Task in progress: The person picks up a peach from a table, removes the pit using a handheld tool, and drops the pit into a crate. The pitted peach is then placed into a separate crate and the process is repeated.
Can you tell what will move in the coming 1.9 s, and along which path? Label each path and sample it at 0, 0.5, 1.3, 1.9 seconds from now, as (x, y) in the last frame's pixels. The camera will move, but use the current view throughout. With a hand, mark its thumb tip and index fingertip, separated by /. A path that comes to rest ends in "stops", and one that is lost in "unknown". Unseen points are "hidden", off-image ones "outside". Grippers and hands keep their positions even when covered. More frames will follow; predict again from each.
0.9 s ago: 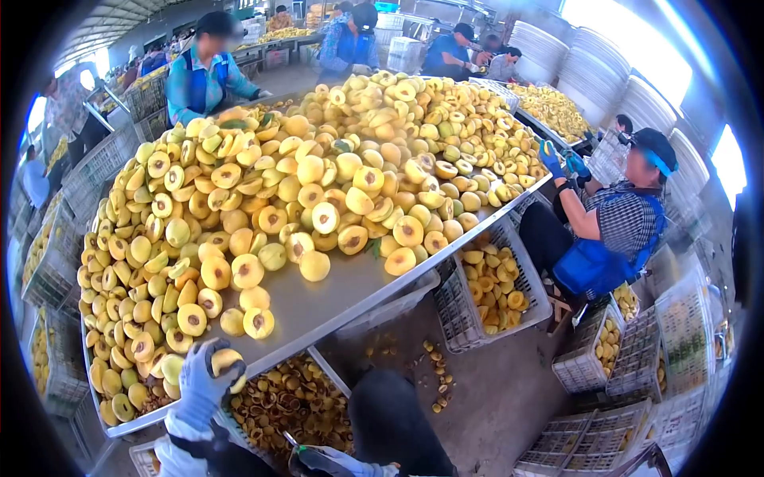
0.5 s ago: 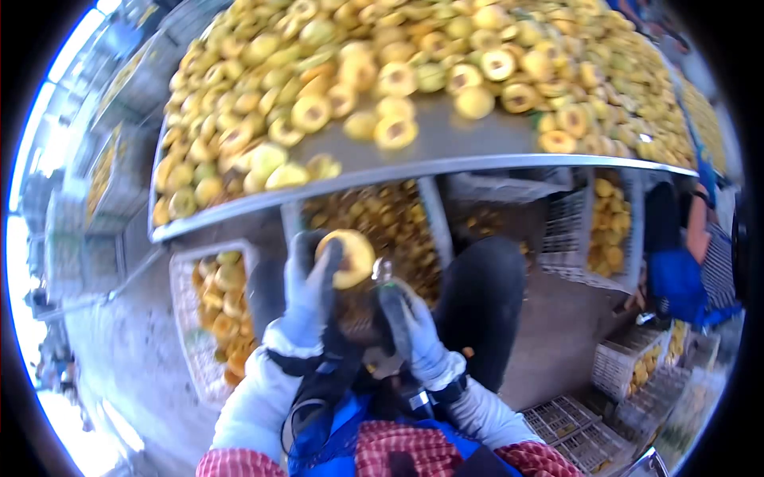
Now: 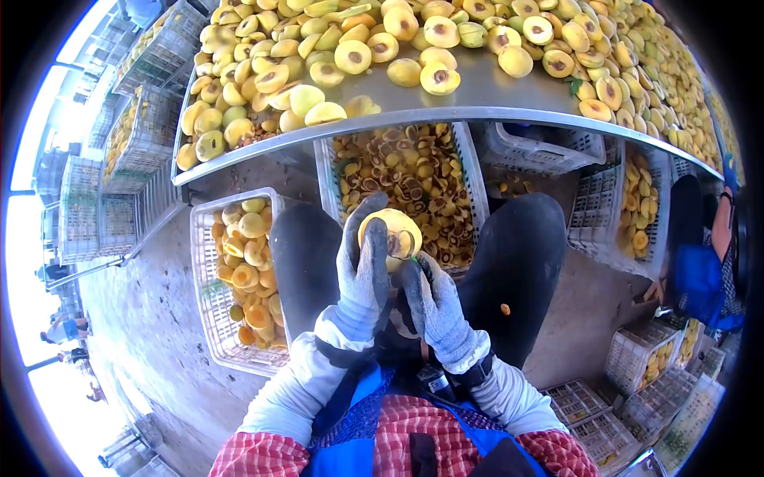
yellow peach half: (392, 237) (406, 251) (401, 259) (405, 258)
metal pitting tool: (408, 256) (417, 266) (416, 275) (410, 286)
left hand: (377, 223)/(378, 205) (377, 234)/(398, 219) (393, 256)/(395, 235) (404, 249)/(406, 235)
right hand: (407, 276)/(407, 264) (418, 277)/(406, 279) (409, 289)/(420, 280) (424, 282)/(405, 322)

